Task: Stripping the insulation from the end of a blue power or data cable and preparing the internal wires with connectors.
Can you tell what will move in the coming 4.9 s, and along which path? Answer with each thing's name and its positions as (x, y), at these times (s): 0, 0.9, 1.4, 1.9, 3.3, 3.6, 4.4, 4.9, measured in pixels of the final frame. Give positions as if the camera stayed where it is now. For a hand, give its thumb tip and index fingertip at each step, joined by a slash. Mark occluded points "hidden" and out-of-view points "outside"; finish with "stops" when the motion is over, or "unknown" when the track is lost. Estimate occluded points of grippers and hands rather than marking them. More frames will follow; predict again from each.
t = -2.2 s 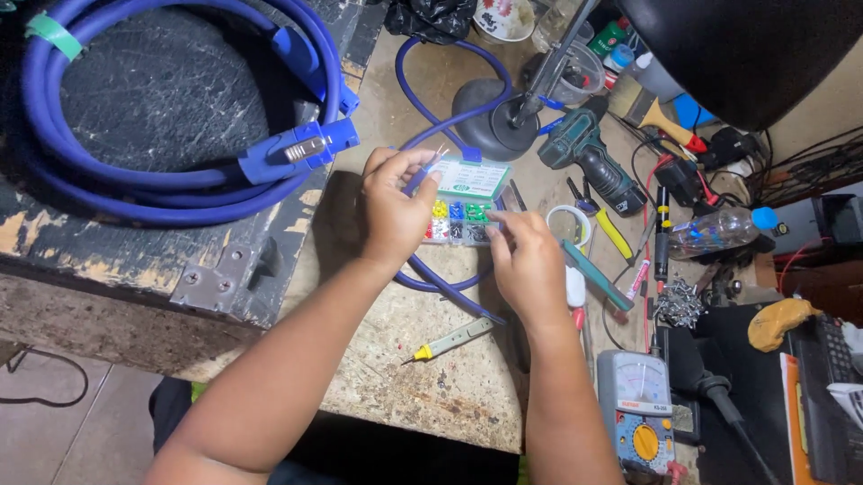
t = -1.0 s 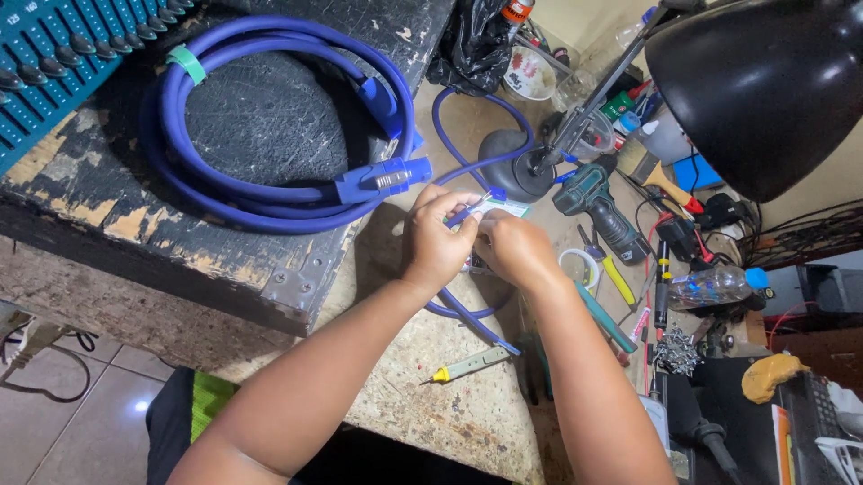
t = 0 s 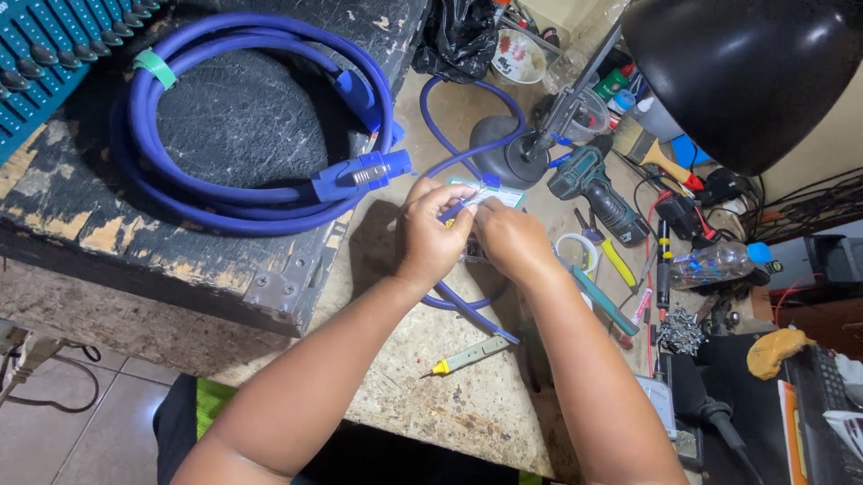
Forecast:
thin blue cable with stripped ends: (442, 166) (432, 186) stops
small blue wire ferrule: hidden (533, 249) (528, 251) (526, 250) (522, 252) (520, 251) stops
left hand: (469, 210)/(471, 192) (503, 239)/(514, 239) (504, 237)/(515, 240) (504, 239)/(516, 241) (510, 244)/(517, 248) (510, 248)/(516, 248) (515, 253)/(518, 251) (507, 252)/(509, 257)
right hand: (480, 221)/(480, 223) (538, 255)/(549, 236) (530, 254)/(544, 234) (528, 253)/(539, 237) (521, 259)/(530, 240) (522, 260)/(526, 250) (522, 260)/(526, 247) (516, 257)/(515, 251)

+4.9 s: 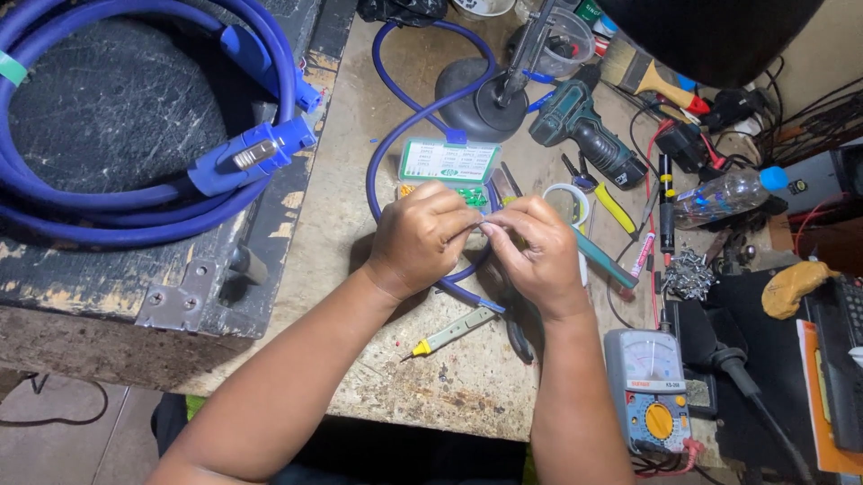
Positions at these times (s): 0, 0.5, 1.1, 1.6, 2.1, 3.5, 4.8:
thin blue cable with stripped ends: (376, 159) (379, 157) (384, 155) (398, 150) (397, 150) (371, 147) (368, 151)
teal-handled wire stripper and crimper: (595, 253) (595, 253) (595, 253) (595, 253) (595, 253) (599, 218) (508, 251)
small blue wire ferrule: (483, 221) (486, 219) (490, 214) (492, 209) (493, 204) hidden hidden
left hand: (474, 219)/(476, 224) (473, 218)/(479, 217) (473, 195)/(475, 188) (490, 211)/(488, 201) (487, 210)/(484, 201) (450, 172)/(452, 157) (468, 198)/(479, 188)
right hand: (485, 223)/(483, 217) (489, 226)/(492, 217) (531, 209)/(543, 180) (495, 214)/(496, 205) (543, 195)/(517, 188) (565, 240)/(610, 245) (508, 283)/(544, 214)

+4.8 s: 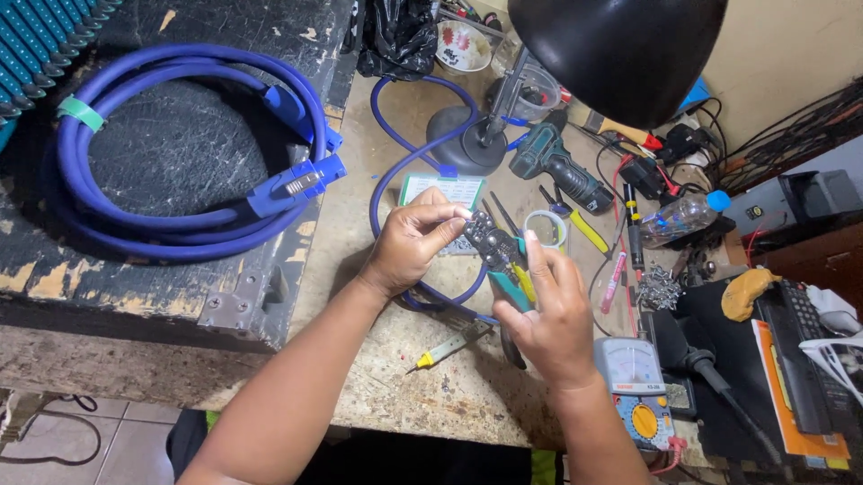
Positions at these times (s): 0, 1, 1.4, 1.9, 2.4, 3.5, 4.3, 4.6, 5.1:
teal-handled wire stripper and crimper: (503, 263) (488, 259) (504, 260) (505, 260) (503, 259) (518, 263) (529, 265) stops
left hand: (467, 220)/(476, 212) (470, 220)/(470, 209) (472, 217)/(478, 209) (471, 217)/(477, 211) (467, 214)/(474, 212) (465, 210)/(475, 211) (479, 233)/(489, 238) (482, 243)/(492, 247) (480, 245)/(490, 253)
right hand: (503, 293)/(531, 232) (491, 288)/(501, 241) (501, 290)/(517, 228) (502, 289)/(518, 228) (503, 285)/(517, 230) (524, 293)/(541, 230) stops

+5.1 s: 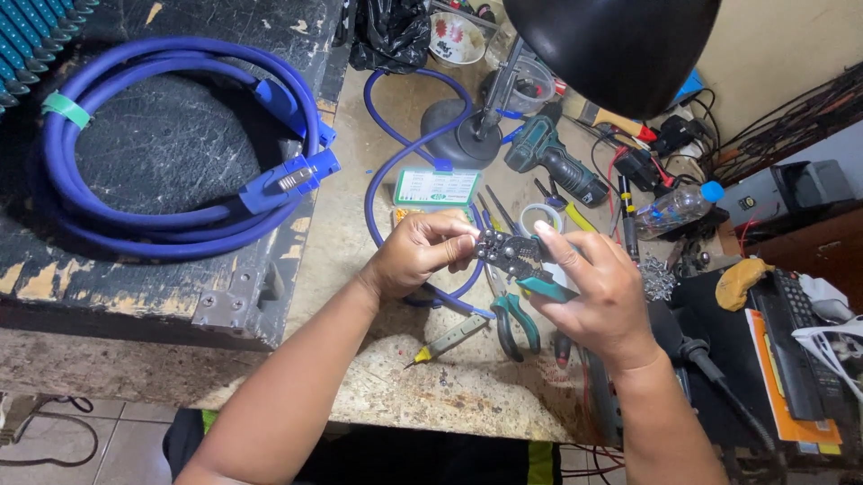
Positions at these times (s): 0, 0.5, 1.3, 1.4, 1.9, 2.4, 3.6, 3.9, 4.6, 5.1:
thin blue cable with stripped ends: (376, 178) (379, 179) (377, 179) (375, 179) (375, 179) (375, 179) (415, 152) (400, 163) (393, 180) (394, 175)
teal-handled wire stripper and crimper: (527, 263) (532, 272) (534, 270) (531, 270) (536, 270) (547, 228) (558, 227) stops
small blue wire ferrule: hidden hidden hidden hidden hidden hidden (408, 168) (384, 166) (325, 212) (280, 248)
left hand: (476, 240)/(486, 247) (478, 254)/(484, 261) (479, 252)/(494, 255) (479, 251)/(495, 255) (480, 254)/(496, 250) (457, 202)/(465, 188) (418, 174)/(418, 171) (392, 172)/(392, 174) (416, 190)/(395, 163) (479, 284)/(485, 277)
right hand: (525, 284)/(537, 226) (531, 289)/(536, 236) (532, 286)/(535, 238) (530, 285)/(536, 238) (537, 286)/(540, 240) (524, 252)/(573, 223) (513, 221)/(515, 212) (518, 220)/(519, 210) (482, 327)/(503, 313) (496, 313)/(499, 320)

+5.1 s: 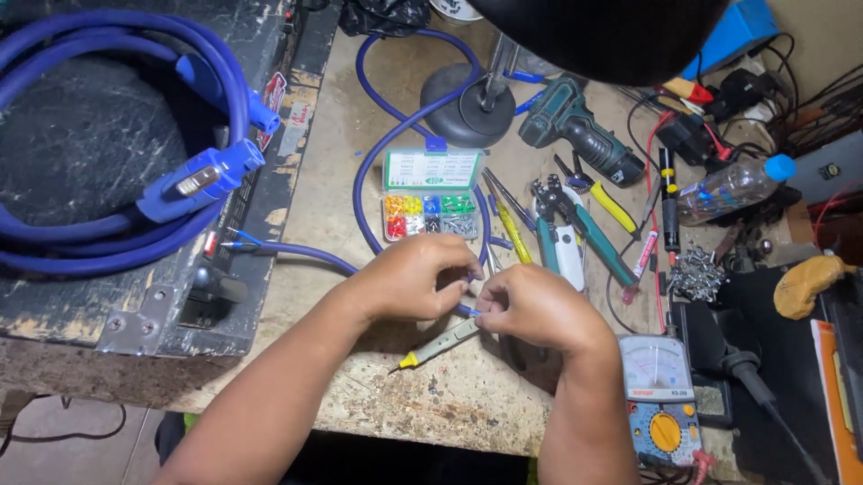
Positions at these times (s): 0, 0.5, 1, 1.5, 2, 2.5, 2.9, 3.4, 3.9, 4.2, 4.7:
thin blue cable with stripped ends: (367, 159) (350, 176) (345, 174) (364, 167) (340, 172) (343, 165) (346, 159) (355, 156) (348, 156) (343, 161) (341, 162)
yellow utility knife: (511, 230) (511, 230) (511, 230) (511, 230) (511, 230) (511, 230) (511, 230) (511, 230) (514, 219) (512, 215) (509, 209)
left hand: (465, 287)/(474, 277) (471, 249)/(471, 235) (440, 198)/(438, 174) (432, 201)/(436, 185) (439, 221)/(439, 214) (426, 200)/(435, 172) (445, 208)/(448, 168) (450, 209)/(447, 168) (443, 216)/(445, 191) (440, 213)/(442, 197) (444, 224)/(438, 182)
right hand: (488, 318)/(492, 325) (490, 234)/(485, 229) (398, 306)/(397, 284) (429, 319)/(428, 305) (509, 268)/(505, 251) (546, 244)/(555, 235) (540, 254)/(554, 239) (539, 258)/(553, 249) (510, 237)/(521, 227) (500, 238)/(514, 217) (531, 216)/(571, 186)

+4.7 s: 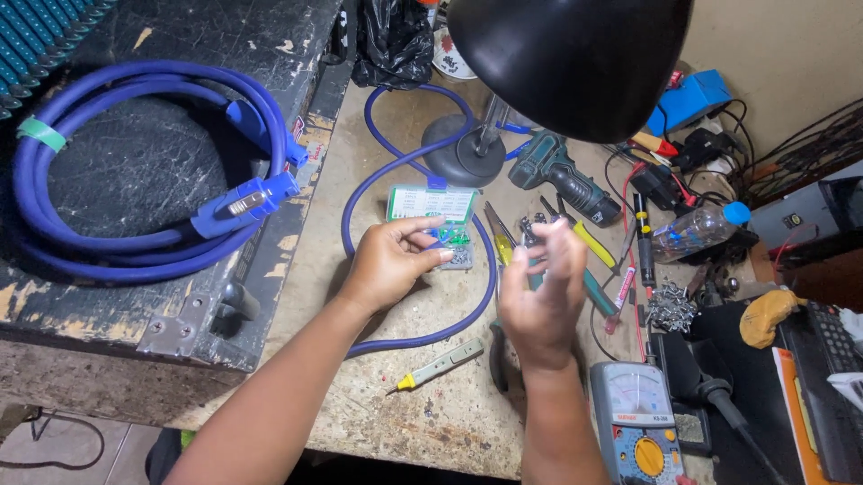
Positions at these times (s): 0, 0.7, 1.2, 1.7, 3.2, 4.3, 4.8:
thin blue cable with stripped ends: (355, 198) (364, 199) (367, 199) (365, 189) (366, 181) (370, 190) (365, 194)
yellow utility knife: (503, 247) (503, 247) (520, 263) (508, 258) (515, 240) (519, 278) (483, 262)
left hand: (445, 256)/(440, 219) (459, 276)/(457, 237) (462, 241)/(460, 232) (465, 249)/(467, 245) (444, 246)/(441, 242) (443, 233)/(440, 234) (445, 226)/(444, 226)
right hand: (523, 249)/(558, 223) (471, 257)/(475, 238) (515, 274)/(513, 278) (496, 273)/(512, 252) (498, 247)/(496, 226) (486, 265)/(491, 235) (469, 266)/(472, 241)

